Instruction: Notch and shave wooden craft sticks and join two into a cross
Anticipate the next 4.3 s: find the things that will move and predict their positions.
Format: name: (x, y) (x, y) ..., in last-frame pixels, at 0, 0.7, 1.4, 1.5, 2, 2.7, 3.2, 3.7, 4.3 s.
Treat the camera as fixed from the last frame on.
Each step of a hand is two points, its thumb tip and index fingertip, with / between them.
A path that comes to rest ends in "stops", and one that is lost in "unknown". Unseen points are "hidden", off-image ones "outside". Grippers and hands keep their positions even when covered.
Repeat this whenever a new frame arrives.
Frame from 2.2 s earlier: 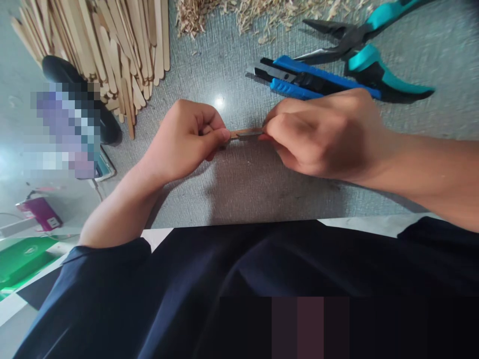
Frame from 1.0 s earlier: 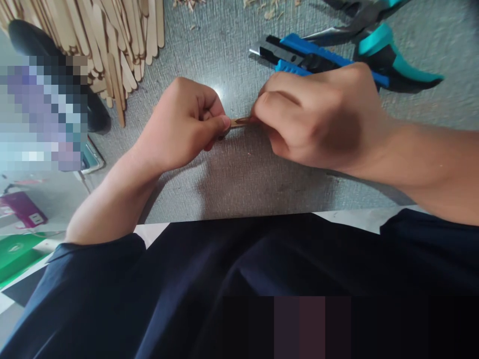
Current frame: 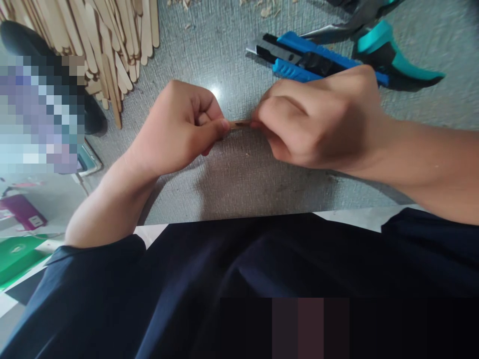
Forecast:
notched wooden craft stick: (233, 125) (234, 122) (233, 122) (233, 122) (233, 122) (234, 124) (234, 122) (238, 120) (247, 117)
pink utility knife: (245, 124) (252, 122) (253, 123) (252, 123) (252, 123) (249, 122) (244, 121) (273, 115) (269, 112)
left hand: (235, 132)/(217, 142) (231, 128)/(216, 136) (238, 131)/(218, 139) (237, 130)/(217, 140) (226, 126)/(215, 139) (231, 125)/(217, 141) (234, 126)/(219, 142) (227, 121)/(220, 134) (239, 131)/(223, 141)
right hand: (253, 117)/(263, 128) (257, 117)/(273, 130) (259, 117)/(283, 129) (263, 115)/(283, 128) (262, 112)/(284, 128) (257, 108)/(283, 133) (256, 105)/(277, 132) (286, 107)/(275, 123) (282, 110)/(282, 118)

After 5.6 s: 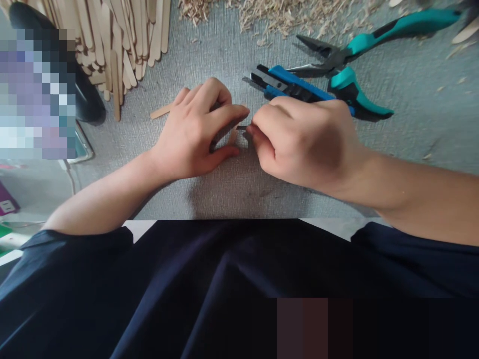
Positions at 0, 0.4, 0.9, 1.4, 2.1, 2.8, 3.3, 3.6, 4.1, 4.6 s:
notched wooden craft stick: (234, 136) (234, 137) (238, 135) (239, 135) (238, 135) (237, 136) (225, 124) (226, 120) (214, 89) (218, 91)
pink utility knife: (244, 128) (242, 129) (243, 126) (249, 137) (248, 139) (241, 139) (246, 133) (249, 144) (277, 106) (244, 97)
left hand: (241, 150)/(245, 113) (238, 148)/(248, 117) (231, 152)/(240, 124) (233, 152)/(239, 126) (231, 151)/(240, 130) (231, 143)/(240, 126) (231, 134)/(229, 108) (205, 131)/(209, 146) (205, 103)/(207, 109) (209, 107)/(209, 108)
right hand: (257, 127)/(259, 136) (257, 130)/(262, 143) (256, 129)/(258, 142) (256, 137)/(266, 148) (255, 141)/(260, 151) (253, 141)/(251, 150) (254, 135)/(257, 142) (257, 147)/(251, 147) (280, 116)/(279, 122) (237, 103)/(243, 109)

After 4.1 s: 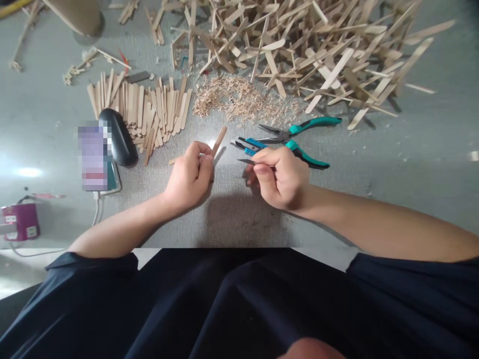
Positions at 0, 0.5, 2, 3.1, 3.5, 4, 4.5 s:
notched wooden craft stick: (214, 150) (217, 151) (225, 161) stops
pink utility knife: (250, 163) (232, 155) (252, 194) (253, 193) (254, 193) (256, 192) (257, 190)
left hand: (208, 157)/(209, 160) (211, 159)/(210, 160) (225, 168)/(217, 178) (226, 161)/(219, 170) (227, 163)/(219, 171) stops
right hand: (252, 168)/(253, 171) (228, 158)/(232, 162) (214, 168)/(234, 179) (224, 165)/(241, 180) (225, 165)/(241, 180) (226, 166)/(240, 182) (221, 166)/(239, 184)

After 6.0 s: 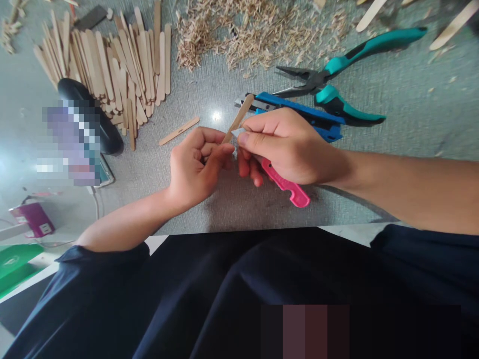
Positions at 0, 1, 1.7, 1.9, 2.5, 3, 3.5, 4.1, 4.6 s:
left hand: (238, 141)/(226, 147) (239, 140)/(226, 150) (231, 137)/(223, 146) (235, 139)/(224, 149) (236, 138)/(220, 151) (227, 137)/(217, 152) (228, 131)/(213, 147) (233, 135)/(219, 146) (234, 135)/(220, 148)
right hand: (219, 142)/(246, 161) (227, 140)/(247, 162) (215, 138)/(252, 156) (218, 139)/(250, 157) (224, 142)/(248, 162) (229, 143)/(253, 169) (231, 137)/(256, 164) (221, 136)/(256, 163) (219, 138)/(256, 162)

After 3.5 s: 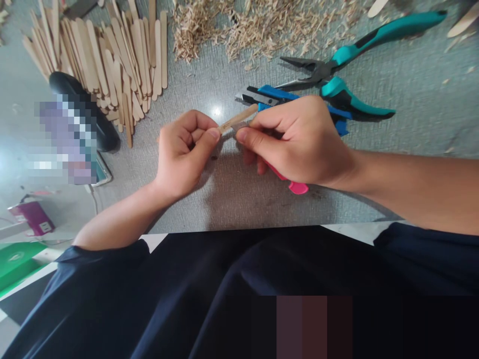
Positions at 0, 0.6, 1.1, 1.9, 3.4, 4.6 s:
left hand: (228, 127)/(212, 144) (233, 131)/(219, 143) (234, 132)/(219, 145) (243, 145)/(220, 154) (235, 136)/(214, 148) (242, 136)/(218, 146)
right hand: (231, 134)/(257, 161) (220, 133)/(257, 161) (218, 135)/(257, 160) (222, 139)/(258, 162) (220, 136)/(262, 160) (221, 135)/(259, 159)

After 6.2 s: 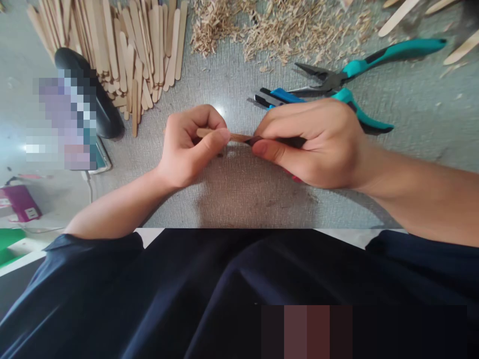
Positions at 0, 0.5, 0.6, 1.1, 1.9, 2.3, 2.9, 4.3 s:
notched wooden craft stick: (234, 137) (234, 124) (234, 124) (236, 131) (236, 130) (236, 129) (241, 130) (236, 126)
left hand: (243, 120)/(218, 145) (247, 139)/(248, 150) (243, 136)/(235, 157) (237, 139)/(230, 157) (236, 137)/(228, 155) (240, 135)/(227, 155) (242, 142)/(236, 155) (249, 130)/(232, 157)

